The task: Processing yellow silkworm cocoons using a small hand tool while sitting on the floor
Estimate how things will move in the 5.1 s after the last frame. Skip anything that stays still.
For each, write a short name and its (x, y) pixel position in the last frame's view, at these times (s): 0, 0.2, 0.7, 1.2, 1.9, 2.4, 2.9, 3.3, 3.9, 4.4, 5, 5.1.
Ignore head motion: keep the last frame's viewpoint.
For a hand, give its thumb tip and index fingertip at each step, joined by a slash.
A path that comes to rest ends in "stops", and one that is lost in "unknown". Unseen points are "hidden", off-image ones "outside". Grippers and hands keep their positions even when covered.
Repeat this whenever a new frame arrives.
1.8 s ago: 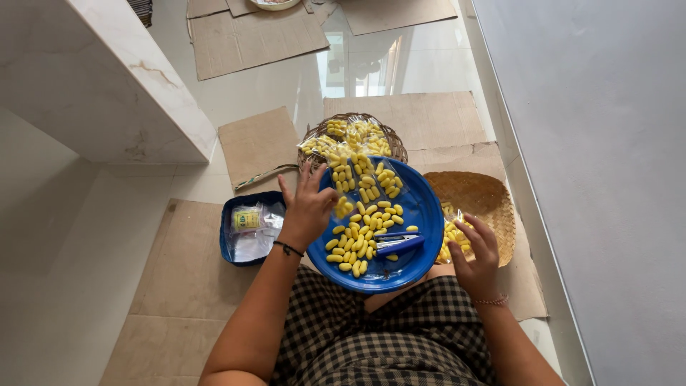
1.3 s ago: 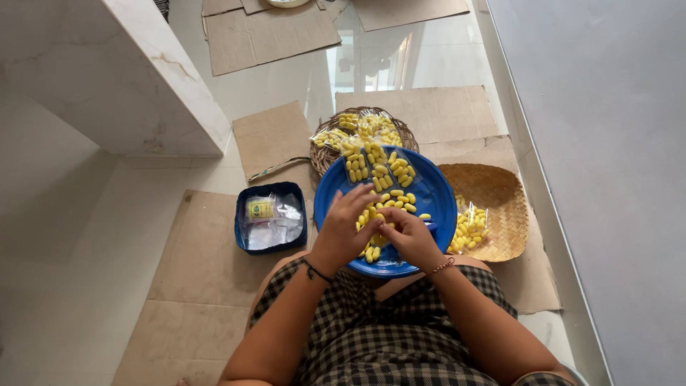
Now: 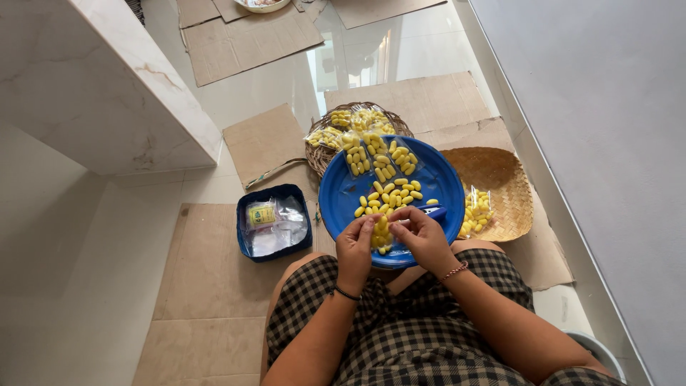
clear packet of yellow cocoons: (382, 234) (385, 235) (384, 241) (386, 244) (388, 241) (382, 242) (374, 237) (365, 233) (371, 240) (373, 241) stops
blue stapler: (433, 213) (433, 213) (433, 213) (433, 213) (433, 213) (422, 216) (413, 218) (423, 203) (402, 232) (398, 231) stops
left hand: (369, 218)/(379, 214) (380, 224)/(375, 207) (389, 227)/(383, 218) (386, 225)/(384, 222) (381, 222)/(386, 225) (385, 223)/(380, 223) (379, 222)/(373, 221) (379, 225)/(375, 223) (384, 228)/(384, 227) (385, 229)/(386, 228) (399, 242)/(386, 219) (397, 240)/(385, 219)
right hand: (391, 226)/(390, 217) (394, 224)/(393, 222) (401, 223)/(398, 226) (397, 223)/(396, 222) (396, 222)/(394, 223) (397, 218)/(397, 219) (419, 230)/(414, 209) (425, 214)/(418, 204) (406, 247)/(397, 222) (403, 242)/(393, 221) stops

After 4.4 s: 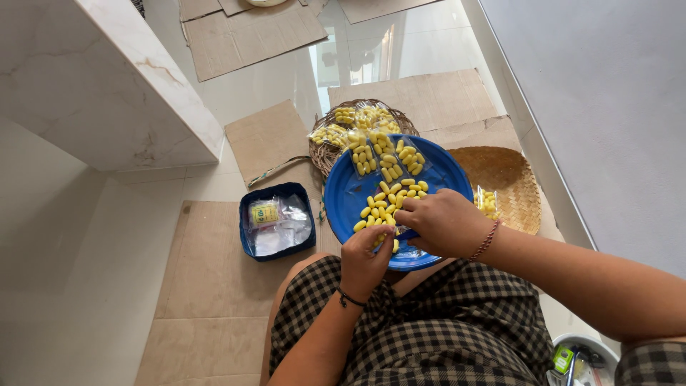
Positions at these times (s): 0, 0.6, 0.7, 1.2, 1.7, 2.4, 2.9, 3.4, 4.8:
left hand: (393, 230)/(394, 229) (407, 243)/(394, 220) (405, 242)/(393, 220) (405, 238)/(393, 220) (403, 233)/(396, 218) (400, 234)/(394, 220) (396, 232)/(394, 223) (398, 231)/(398, 219) (403, 238)/(399, 222)

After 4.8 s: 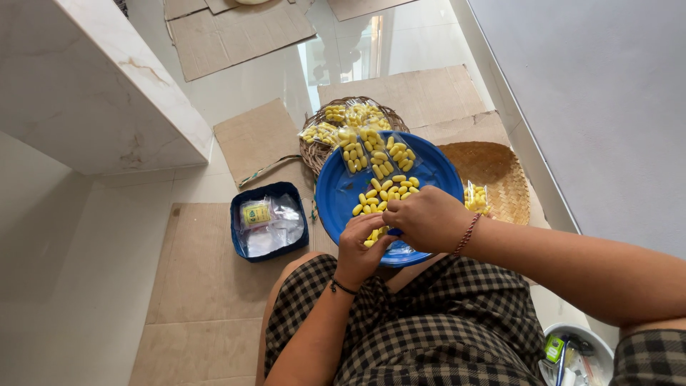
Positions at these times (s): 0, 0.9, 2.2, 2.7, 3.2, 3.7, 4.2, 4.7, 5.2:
clear packet of yellow cocoons: (375, 236) (367, 229) (406, 232) (501, 188) (482, 187) stops
clear packet of yellow cocoons: (400, 153) (400, 153) (400, 153) (400, 153) (400, 153) (400, 153) (400, 153) (400, 156) (383, 198)
blue stapler: (396, 232) (413, 212) (424, 205) stops
left hand: (395, 235)/(391, 219) (368, 213)/(367, 212) (424, 241)/(413, 224) (328, 208)/(317, 197) (334, 231)/(313, 195) (335, 221)/(310, 200) (326, 206)/(300, 199) (311, 202)/(288, 195) (392, 226)/(346, 183)
right hand: (398, 235)/(388, 215) (404, 229)/(405, 201) (419, 245)/(420, 238) (511, 195)/(516, 186) (485, 214)/(490, 201) (464, 225)/(466, 235) (452, 163)/(446, 154) (391, 141)/(390, 144) (392, 197)/(388, 198)

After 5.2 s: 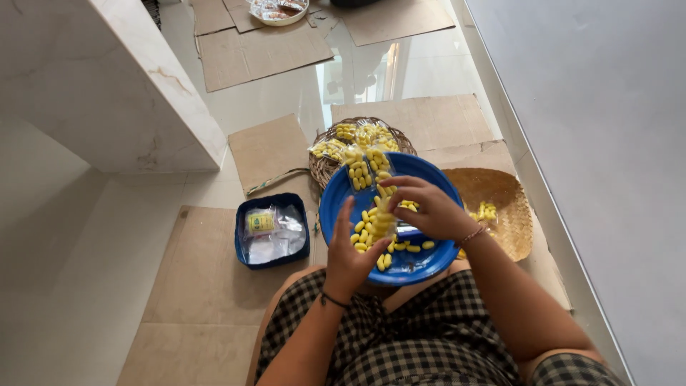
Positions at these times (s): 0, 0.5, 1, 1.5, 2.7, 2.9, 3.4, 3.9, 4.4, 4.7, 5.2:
clear packet of yellow cocoons: (385, 212) (380, 250) (388, 260) (380, 234) (388, 238) (386, 243) (388, 247) (390, 249) (387, 251) (383, 250) (368, 242)
left hand: (391, 240)/(349, 195) (382, 245)/(382, 243) (392, 245)/(393, 246) (379, 222)/(381, 219) (384, 227)/(387, 220) (381, 226)/(386, 223) (383, 228)/(387, 227) (402, 243)/(397, 229) (395, 236)/(395, 229) (394, 237)/(392, 230) (376, 228)/(374, 223)
right hand: (394, 212)/(390, 212) (390, 250)/(384, 229) (402, 252)/(404, 247) (394, 234)/(392, 222) (394, 230)/(395, 228) (398, 230)/(398, 230) (392, 234)/(393, 223) (397, 233)/(398, 234) (397, 234)/(400, 236) (396, 232)/(401, 235) (398, 252)/(400, 223)

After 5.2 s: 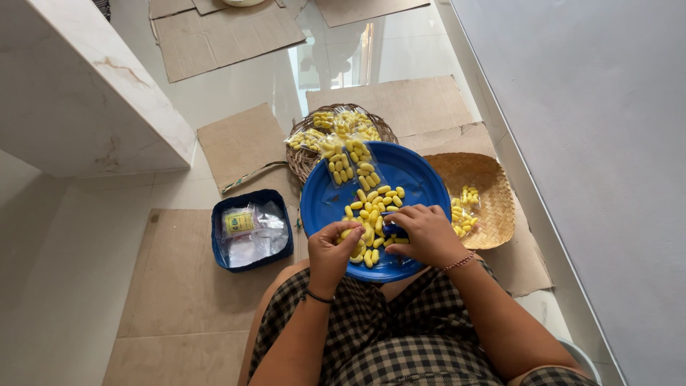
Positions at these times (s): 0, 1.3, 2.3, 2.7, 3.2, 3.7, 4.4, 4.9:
blue stapler: (397, 227) (398, 238) (399, 246) (398, 243) (398, 243) (393, 245) (391, 244) (395, 237)
left hand: (362, 227)/(360, 223) (374, 235)/(371, 230) (383, 241)/(383, 236) (382, 240)/(381, 236) (382, 240)/(382, 235) (387, 255)/(383, 229) (385, 251)/(383, 232) (383, 238)/(384, 229)
right hand: (386, 249)/(387, 219) (393, 252)/(394, 215) (399, 256)/(388, 229) (400, 251)/(387, 226) (399, 251)/(388, 228) (397, 254)/(393, 231) (390, 253)/(389, 231) (394, 246)/(394, 227)

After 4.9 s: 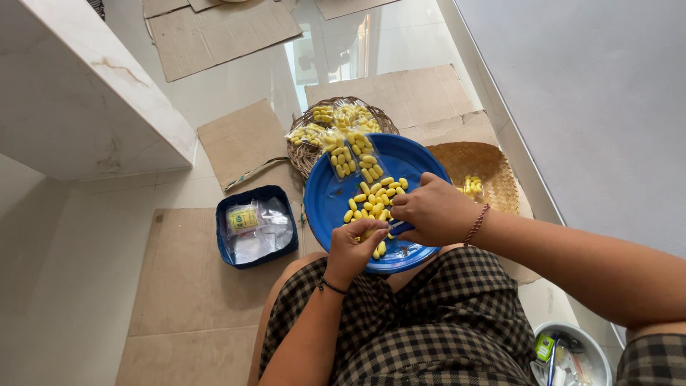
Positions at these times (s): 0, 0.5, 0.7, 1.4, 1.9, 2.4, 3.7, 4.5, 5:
clear packet of yellow cocoons: (366, 235) (372, 238) (372, 237) (372, 239) (370, 240) (370, 236) (382, 209) (398, 223) (482, 179)
left hand: (388, 230)/(388, 220) (389, 233)/(391, 226) (388, 234)/(390, 227) (394, 244)/(390, 222) (392, 244)/(390, 230) (387, 240)/(384, 221) (389, 220)/(375, 200) (404, 225)/(393, 203) (344, 209)/(338, 198)
right hand: (399, 237)/(399, 218) (399, 245)/(395, 220) (397, 245)/(391, 221) (397, 243)/(387, 221) (392, 245)/(386, 223) (391, 243)/(384, 217) (390, 217)/(388, 219) (411, 232)/(409, 212) (487, 181)/(494, 174)

